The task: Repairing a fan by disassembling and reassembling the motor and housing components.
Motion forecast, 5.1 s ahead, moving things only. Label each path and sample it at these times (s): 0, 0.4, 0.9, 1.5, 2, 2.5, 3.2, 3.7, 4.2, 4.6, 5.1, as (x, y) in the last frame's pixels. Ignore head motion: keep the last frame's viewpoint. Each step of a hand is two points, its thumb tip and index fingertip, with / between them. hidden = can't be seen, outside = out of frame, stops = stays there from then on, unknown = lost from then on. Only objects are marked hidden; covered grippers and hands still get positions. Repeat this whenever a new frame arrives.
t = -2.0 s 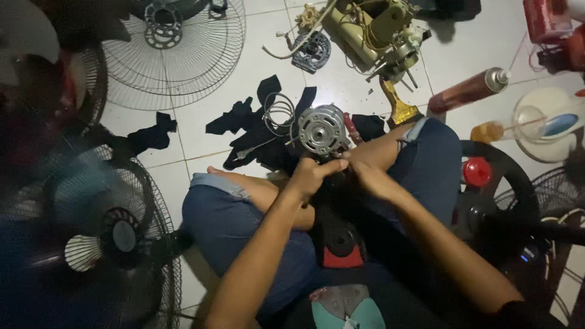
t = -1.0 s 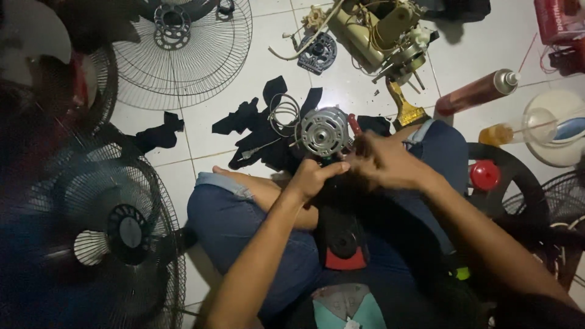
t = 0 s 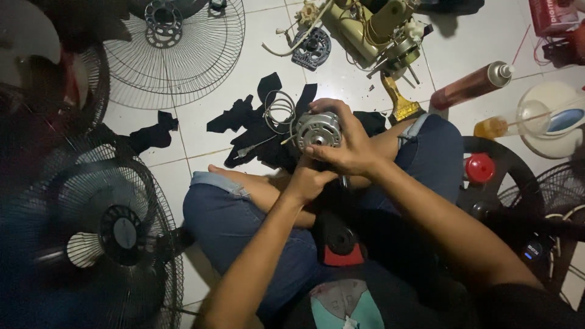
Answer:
fan motor on black and red stand: (331, 181) (330, 180) (330, 175) (324, 170) (317, 159) (314, 161) (320, 162) (335, 167) (335, 171) stops
left hand: (337, 165)/(340, 163) (340, 161)/(341, 153) (345, 163)/(340, 150) (330, 149)/(336, 141) (314, 155)/(310, 134) (313, 164)/(311, 159) (305, 172)/(315, 154) (338, 160)/(332, 145) (342, 164)/(335, 152) (346, 161)/(339, 161) (340, 153)/(336, 163)
right hand: (307, 149)/(316, 109) (305, 143)/(314, 105) (340, 111)/(328, 90) (332, 203)/(335, 158) (326, 194)/(347, 156) (327, 206)/(338, 169) (343, 193)/(345, 158) (352, 181)/(351, 144) (352, 163)/(357, 176) (353, 158)/(352, 165) (353, 166)/(358, 171)

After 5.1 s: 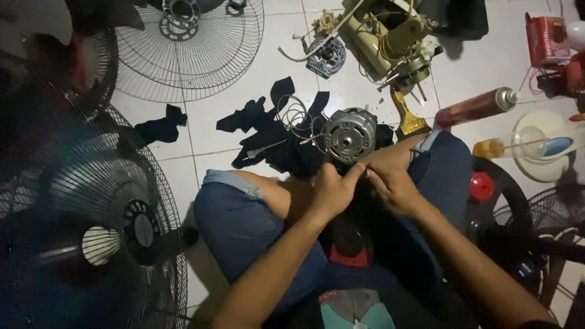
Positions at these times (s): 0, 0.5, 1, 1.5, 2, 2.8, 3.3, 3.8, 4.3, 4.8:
fan motor on black and red stand: (349, 179) (348, 178) (348, 178) (349, 177) (353, 155) (231, 40) (273, 96) (303, 119) (296, 116) (296, 114)
left hand: (359, 158)/(350, 169) (361, 164)/(351, 174) (360, 165)/(337, 187) (362, 148)/(356, 152) (382, 130)/(367, 128) (212, 6)/outside (287, 87)/(272, 71) (317, 112)/(307, 92) (306, 101)/(302, 104) (310, 100)/(297, 90)
right hand: (364, 173)/(368, 178) (370, 161)/(364, 184) (364, 170)/(355, 160) (348, 211)/(357, 172) (335, 189)/(347, 139) (306, 170)/(291, 155) (331, 160)/(329, 161) (336, 161)/(333, 152) (325, 161)/(328, 153) (334, 68)/(345, 68)

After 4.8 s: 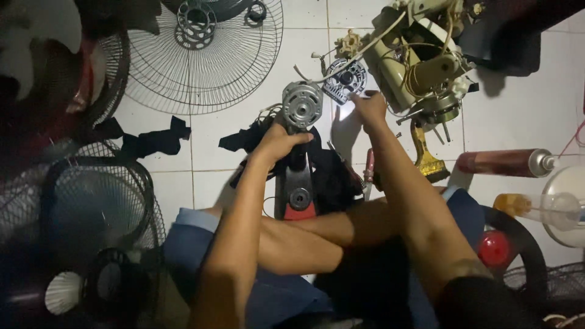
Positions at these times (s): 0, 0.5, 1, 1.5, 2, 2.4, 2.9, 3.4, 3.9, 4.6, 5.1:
fan motor on black and red stand: (300, 148) (300, 146) (298, 152) (294, 161) (292, 167) stops
round black slotted motor cover: (345, 80) (348, 85) (358, 100) (351, 105) (311, 109) (308, 109) (305, 107) (306, 107) (309, 110) (310, 109) (309, 105)
left hand: (315, 137)/(305, 121) (311, 134)/(271, 99) (312, 139)/(279, 79) (310, 141)/(296, 88) (281, 133)/(288, 80) (284, 114)/(283, 101) (286, 112)/(285, 101) (285, 108)/(286, 100) (288, 109)/(291, 99) (286, 106)/(287, 102) (287, 106)/(288, 104)
right hand: (352, 95)/(365, 94) (362, 97)/(364, 103) (376, 108)/(379, 106) (380, 109)/(385, 98) (341, 108)/(343, 102) (335, 107)/(340, 99) (334, 104)/(339, 96) (335, 104)/(343, 96) (334, 112)/(348, 98) (336, 109)/(342, 96) (335, 103)/(338, 95)

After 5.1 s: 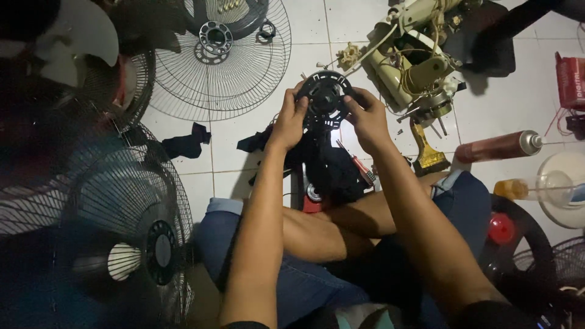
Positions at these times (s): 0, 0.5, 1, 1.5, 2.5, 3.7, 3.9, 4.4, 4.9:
red-handled screwdriver: (359, 164) (359, 164) (359, 164) (359, 164) (359, 164) (356, 160) (357, 158) (381, 132) (364, 122)
left hand: (306, 98)/(306, 97) (311, 97)/(303, 80) (330, 103)/(307, 80) stops
right hand: (346, 96)/(347, 90) (342, 95)/(343, 89) (344, 96)/(345, 90) (345, 95)/(345, 90) (342, 94)/(343, 88) (358, 172)/(365, 170) (366, 168)/(367, 166) (383, 148)/(388, 132) (371, 136)/(376, 124)

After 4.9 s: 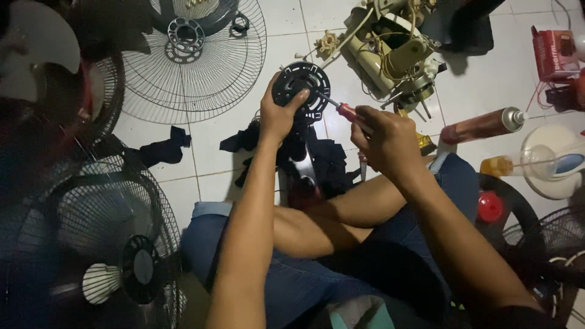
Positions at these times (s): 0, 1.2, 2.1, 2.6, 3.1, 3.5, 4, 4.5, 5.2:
red-handled screwdriver: (345, 111) (317, 105) (312, 104) (308, 103) (310, 103) (315, 103) (312, 100) (316, 102) (310, 101)
right hand: (354, 124)/(358, 112) (335, 115)/(330, 105) (337, 114)/(335, 73) (325, 99)/(336, 84) (335, 102)/(341, 86) (334, 107)/(333, 80) (339, 106)/(334, 79) (334, 104)/(335, 89) (332, 103)/(322, 84)

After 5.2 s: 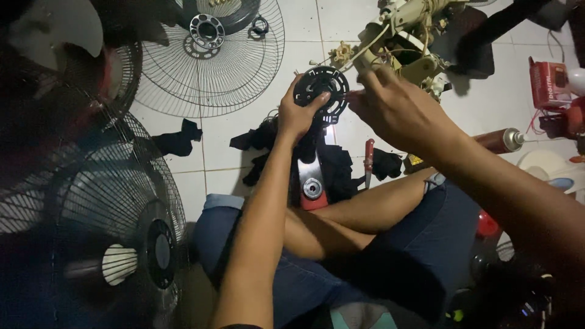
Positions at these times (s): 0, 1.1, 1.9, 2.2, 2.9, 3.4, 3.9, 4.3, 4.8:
red-handled screwdriver: (353, 97) (349, 95) (353, 98) (353, 99) (343, 119) stops
right hand: (359, 105)/(350, 86) (359, 107)/(357, 100) (362, 103)/(364, 89) (364, 104)/(361, 88) (350, 128)/(348, 128) (345, 126)/(348, 126) (344, 127)/(347, 124) (350, 134)/(350, 128) (344, 138)/(345, 114)

